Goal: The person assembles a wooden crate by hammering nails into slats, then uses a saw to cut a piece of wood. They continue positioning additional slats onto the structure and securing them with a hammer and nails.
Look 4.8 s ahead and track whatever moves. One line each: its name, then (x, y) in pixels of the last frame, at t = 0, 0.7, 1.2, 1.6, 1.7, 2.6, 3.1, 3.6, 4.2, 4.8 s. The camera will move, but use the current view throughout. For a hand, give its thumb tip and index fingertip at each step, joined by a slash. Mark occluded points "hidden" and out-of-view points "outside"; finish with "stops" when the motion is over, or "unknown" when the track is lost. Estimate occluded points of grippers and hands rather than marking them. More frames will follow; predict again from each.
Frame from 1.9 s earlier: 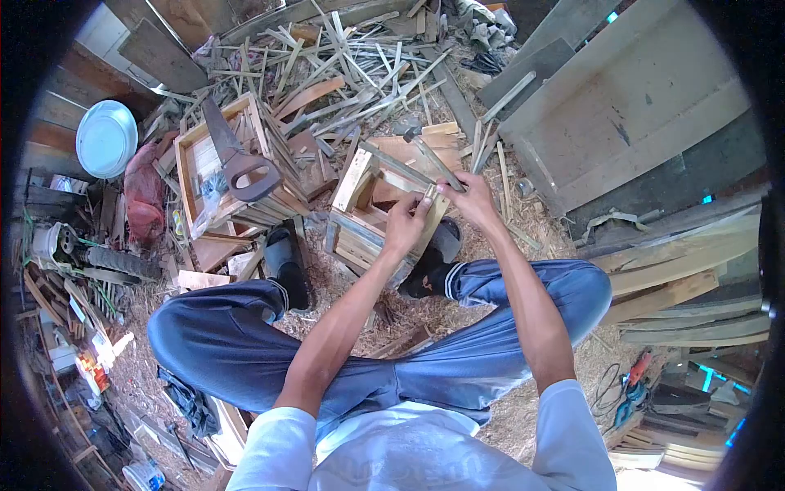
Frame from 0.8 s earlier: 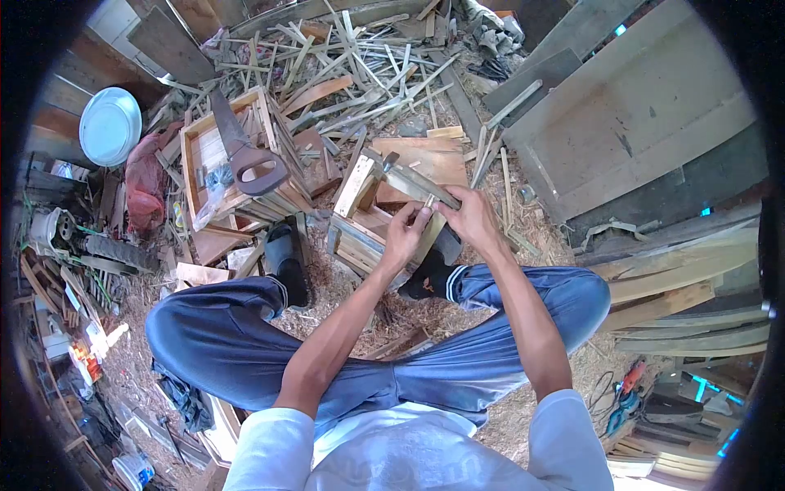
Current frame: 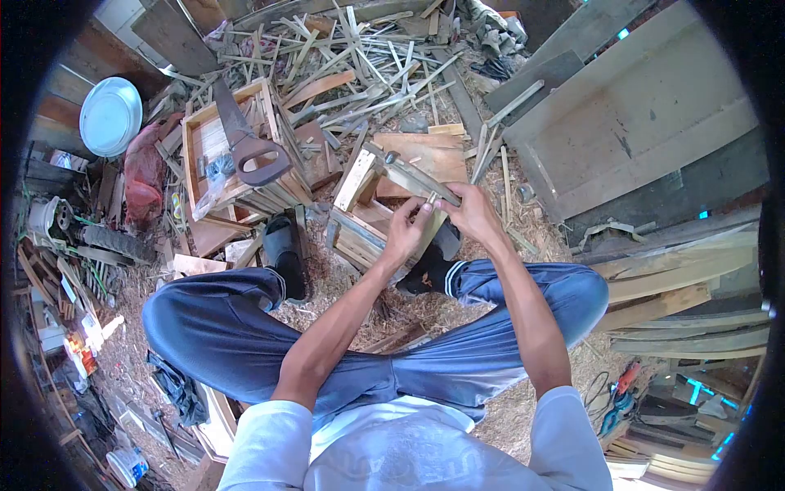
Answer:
hammer with wooden handle: (424, 180) (437, 169) (439, 169) (436, 172) (437, 173) (443, 168) (443, 171) (492, 187) (484, 183) (489, 222)
small slatted wooden crate: (381, 212) (388, 207) (388, 207) (388, 208) (388, 208) (391, 207) (392, 208) (395, 200) (397, 198) (391, 205)
short narrow wooden slat: (423, 211) (431, 203) (431, 204) (431, 203) (431, 204) (423, 218) (424, 218) (436, 198) (440, 191) (430, 203)
left hand: (430, 203)/(431, 205) (437, 196)/(440, 206) (437, 193)/(440, 210) (436, 192)/(438, 207) (436, 192)/(437, 205) (440, 194)/(442, 205) (438, 194)/(443, 205) (445, 182)/(447, 197) (446, 175)/(453, 188) (431, 189)/(431, 207)
right hand: (439, 200)/(440, 189) (446, 188)/(448, 180) (448, 189)/(448, 181) (446, 188)/(449, 175) (445, 186)/(449, 171) (450, 187)/(456, 177) (451, 189)/(453, 178) (484, 196)/(487, 192) (483, 195)/(487, 199) (494, 231)/(498, 216)

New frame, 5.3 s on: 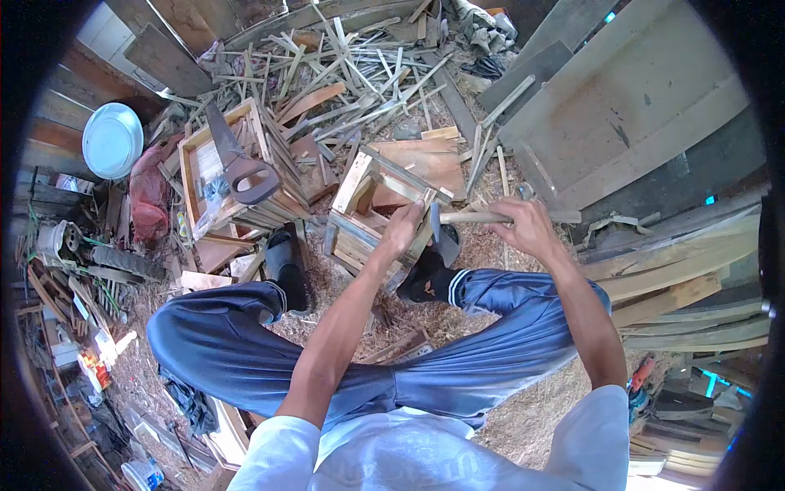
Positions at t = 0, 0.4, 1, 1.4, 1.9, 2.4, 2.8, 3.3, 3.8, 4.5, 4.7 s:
hammer with wooden handle: (486, 217) (482, 214) (479, 191) (470, 199) (463, 209) (465, 207) (463, 207) (462, 204) (477, 175) stops
short narrow wooden slat: (423, 209) (422, 209) (434, 193) (437, 187) (436, 188) (436, 188) (435, 186) (434, 186) (424, 204) (429, 212) (429, 212)
left hand: (420, 198)/(430, 213) (423, 194)/(427, 212) (440, 178)/(440, 192) (440, 170)/(437, 181) (440, 171)/(436, 183) (439, 174)/(435, 186) (437, 171)/(435, 186) (437, 173)/(435, 188) (432, 192)/(422, 188) (444, 181)/(436, 172) (442, 184)/(435, 172)
right hand: (493, 224)/(495, 208) (487, 222)/(490, 208) (474, 203)/(476, 208) (466, 211)/(471, 209) (457, 219)/(462, 223) (459, 217)/(463, 221) (459, 218)/(464, 219) (458, 215)/(461, 219) (483, 182)/(491, 175) (481, 181)/(483, 185) (469, 185)/(475, 180)

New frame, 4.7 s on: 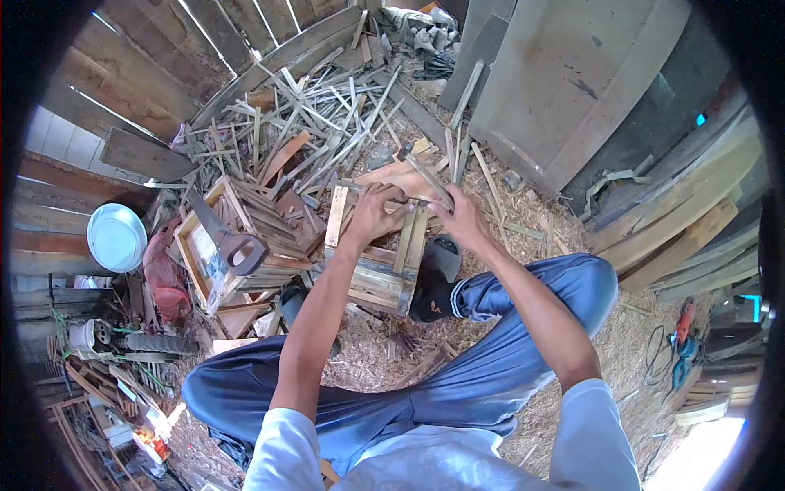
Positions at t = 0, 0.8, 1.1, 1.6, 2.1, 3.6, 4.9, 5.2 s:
hammer with wooden handle: (435, 187) (412, 189) (413, 188) (413, 187) (426, 180) (435, 228) (431, 210) (432, 210)
short narrow wooden slat: (405, 241) (401, 246) (402, 245) (401, 243) (404, 239) (404, 239) (397, 257) (399, 252)
left hand: (411, 207)/(401, 198) (404, 212)/(400, 203) (406, 209)/(399, 203) (408, 205)/(402, 198) (411, 200)/(404, 192) (412, 202)/(405, 195) (403, 217)/(404, 217) (405, 208)/(407, 214)
right hand: (435, 201)/(442, 193) (418, 203)/(422, 188) (417, 202)/(423, 187) (419, 203)/(426, 188) (425, 194)/(432, 185) (437, 241)/(448, 240) (412, 232)/(427, 221) (415, 231)/(428, 217)

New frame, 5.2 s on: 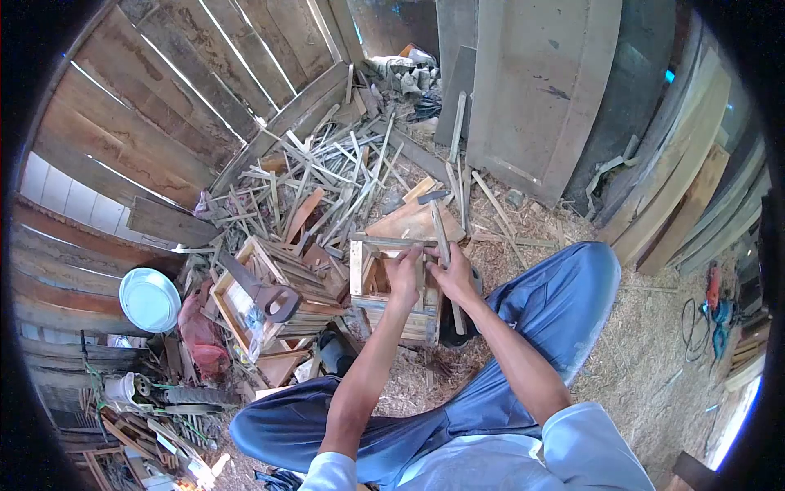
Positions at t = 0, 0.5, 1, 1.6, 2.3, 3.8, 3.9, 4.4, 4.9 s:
hammer with wooden handle: (442, 239) (454, 242) (455, 244) (455, 247) (459, 253) (471, 236) (469, 234) (469, 234) (464, 243)
small slatted wooden crate: (395, 291) (397, 280) (398, 275) (400, 278) (400, 274) (402, 278) stops
short narrow wooden slat: (420, 282) (423, 264) (423, 260) (425, 265) (425, 261) (425, 267) (426, 267) (423, 273) (424, 275)
left hand: (418, 242)/(421, 247) (423, 228)/(418, 230) (425, 238)/(414, 221) (426, 241)/(413, 223) (427, 239)/(414, 224) (428, 256)/(415, 230) (428, 258)/(414, 232) (426, 262)/(413, 235) (422, 262)/(412, 236)
right hand: (430, 261)/(439, 246) (438, 260)/(451, 246) (436, 259)/(446, 244) (446, 258)/(455, 257) (453, 264)/(460, 262) (485, 237)/(478, 224) (482, 235)/(474, 222) (482, 233)/(473, 224) (479, 239)/(468, 231)

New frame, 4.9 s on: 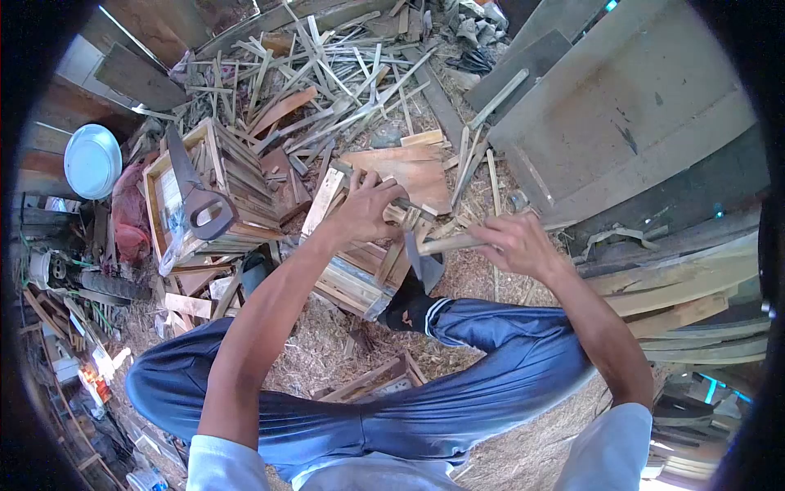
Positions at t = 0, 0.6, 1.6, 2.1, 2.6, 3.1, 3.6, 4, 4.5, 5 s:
hammer with wooden handle: (464, 241) (463, 227) (476, 209) (472, 198) (485, 175) (457, 216) (441, 217) (438, 256) stops
left hand: (401, 233)/(401, 196) (399, 236)/(401, 198) (405, 226)/(402, 192) (411, 222)/(402, 196) (419, 212)/(408, 189) (416, 213)/(400, 189) stops
right hand: (482, 245)/(476, 230) (477, 234)/(473, 220) (484, 216)/(485, 198) (479, 208)/(483, 188) (483, 194)/(487, 184) (451, 226)/(455, 231) (436, 231)/(444, 220) (434, 276)/(444, 273) stops

